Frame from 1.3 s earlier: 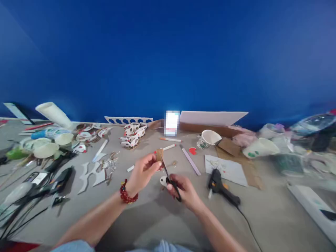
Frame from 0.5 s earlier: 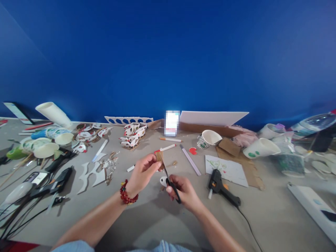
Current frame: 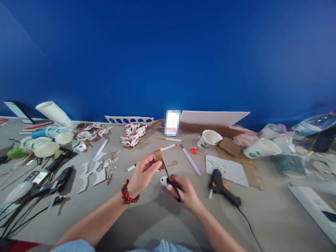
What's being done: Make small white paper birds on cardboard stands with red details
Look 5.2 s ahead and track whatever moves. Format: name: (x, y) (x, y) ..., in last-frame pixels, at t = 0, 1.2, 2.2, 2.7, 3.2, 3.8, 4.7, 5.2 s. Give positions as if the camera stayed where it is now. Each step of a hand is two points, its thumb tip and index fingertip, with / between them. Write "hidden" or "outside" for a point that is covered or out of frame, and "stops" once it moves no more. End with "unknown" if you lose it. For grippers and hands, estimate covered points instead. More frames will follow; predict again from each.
black-handled scissors: (171, 181) (170, 181) (170, 178) (170, 178) (171, 179) (169, 179) (170, 179) (182, 169)
brown cardboard piece: (159, 155) (161, 163) (163, 166) (163, 167) (165, 171) (165, 171) (167, 171) (161, 168)
left hand: (162, 161)/(162, 165) (162, 161)/(161, 167) (164, 164)/(163, 170) (163, 164)/(163, 169) (164, 165)/(163, 172) (164, 164)/(163, 171) (166, 164)/(168, 169) (165, 163)/(162, 167)
right hand: (166, 186)/(174, 191) (166, 186)/(173, 192) (166, 186)/(173, 191) (166, 184)/(173, 191) (166, 186)/(169, 190) (165, 184)/(168, 191) (166, 179)/(168, 190) (177, 169)/(176, 179)

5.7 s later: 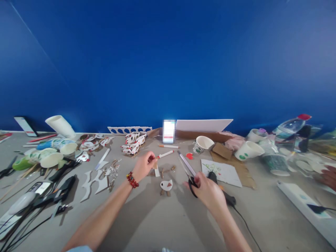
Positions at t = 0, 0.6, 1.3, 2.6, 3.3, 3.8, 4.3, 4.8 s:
black-handled scissors: (190, 178) (188, 196) (179, 179) stops
white paper bird: (166, 185) (166, 185) (166, 186) (161, 175) (161, 173) (159, 168) (158, 165) (158, 165)
black hot glue gun: (216, 183) (216, 183) (216, 183) (215, 188) (218, 180) (176, 187) stops
brown cardboard piece: (156, 161) (147, 154) stops
left hand: (156, 159)/(155, 160) (160, 171)/(161, 172) (161, 187)/(164, 182) (159, 178)/(160, 172) (160, 175)/(159, 173) (158, 172)/(156, 169) (157, 170)/(155, 174) (157, 171)/(155, 175)
right hand: (188, 182)/(196, 184) (188, 200)/(191, 200) (174, 191)/(168, 181) (222, 194)/(222, 184) (216, 187)/(206, 180) (171, 193)/(170, 193) (172, 197)/(171, 196) (172, 194)/(175, 202)

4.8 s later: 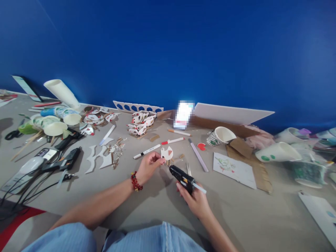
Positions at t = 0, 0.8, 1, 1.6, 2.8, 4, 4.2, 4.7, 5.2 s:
black hot glue gun: (183, 179) (182, 178) (183, 177) (182, 178) (189, 175) (189, 175) (189, 175) (205, 180) (236, 188)
right hand: (178, 184)/(180, 192) (178, 183)/(180, 192) (179, 182)/(180, 191) (179, 182)/(181, 191) (184, 179)/(184, 190) (184, 179)/(184, 190) (184, 179)/(184, 190) (197, 184)/(196, 179) (234, 194)/(239, 189)

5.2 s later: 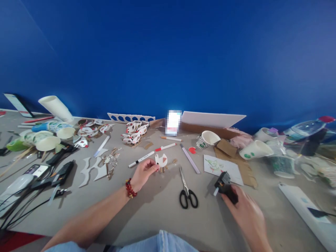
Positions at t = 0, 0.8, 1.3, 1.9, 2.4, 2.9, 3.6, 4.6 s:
white paper bird: (161, 160) (168, 176) (177, 174) (174, 174) (175, 168) (171, 168) (170, 165) (172, 167)
thin curved cardboard strip: hidden (165, 167) (164, 167) (161, 164) (164, 173) (170, 175) stops
left hand: (159, 165)/(156, 168) (165, 179)/(161, 180) (163, 163)/(162, 165) (164, 161)/(164, 160) (163, 170)/(161, 172) (168, 169)/(165, 172) (163, 165)/(167, 168) (161, 166)/(168, 169)
right hand: (224, 192)/(228, 187) (173, 174)/(173, 177) (182, 173)/(183, 176) (181, 174)/(181, 176) (182, 169)/(183, 172) (178, 169)/(177, 171) (175, 175)/(179, 180) (175, 176)/(180, 181)

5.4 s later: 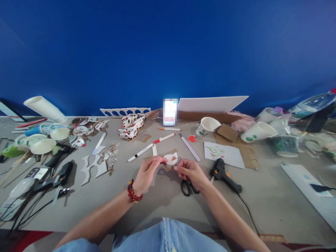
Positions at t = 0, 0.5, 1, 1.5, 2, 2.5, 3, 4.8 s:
white paper bird: (171, 159) (171, 159) (174, 163) (178, 162) (178, 163) (177, 163) stops
left hand: (159, 159)/(167, 162) (160, 159)/(168, 161) (164, 162)/(171, 165) (167, 170)/(167, 165) (168, 170)/(167, 170) (167, 169)/(167, 169) (168, 170)/(170, 167) (171, 170)/(171, 172)
right hand: (174, 167)/(180, 170) (175, 168)/(180, 170) (175, 162)/(175, 164) (179, 161)/(180, 161) (179, 164)/(180, 162) (178, 165)/(179, 163) (177, 167)/(177, 164) (177, 166)/(177, 166)

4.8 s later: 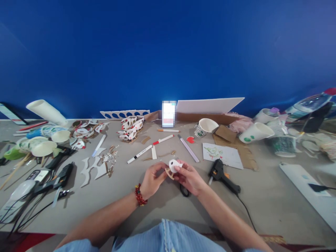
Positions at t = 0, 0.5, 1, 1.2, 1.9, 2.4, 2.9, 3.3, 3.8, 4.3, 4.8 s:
white paper bird: (175, 166) (177, 163) (175, 165) (176, 165) (175, 164) (175, 164) (176, 164) (173, 164) (157, 156) (150, 151) (152, 152)
thin curved cardboard strip: (170, 174) (172, 172) (172, 172) (172, 172) (171, 172) (170, 171) (172, 171) (171, 172) (160, 162) (152, 159) (155, 160)
left hand: (170, 170)/(170, 173) (165, 169)/(166, 169) (166, 169)/(166, 170) (166, 169)/(166, 170) (172, 174)/(171, 174) (172, 173)/(170, 176) (169, 172)/(168, 171) (171, 176)/(171, 168) (157, 157)/(157, 157) (150, 151)/(151, 151) (151, 154)/(152, 152)
right hand: (176, 167)/(175, 166) (178, 165)/(180, 166) (176, 166)/(178, 167) (176, 166)/(178, 167) (176, 166)/(179, 167) (176, 166)/(178, 168) (176, 165)/(178, 167) (173, 168)/(173, 167) (176, 167)/(173, 164) (168, 158)/(164, 158) (170, 155)/(166, 152)

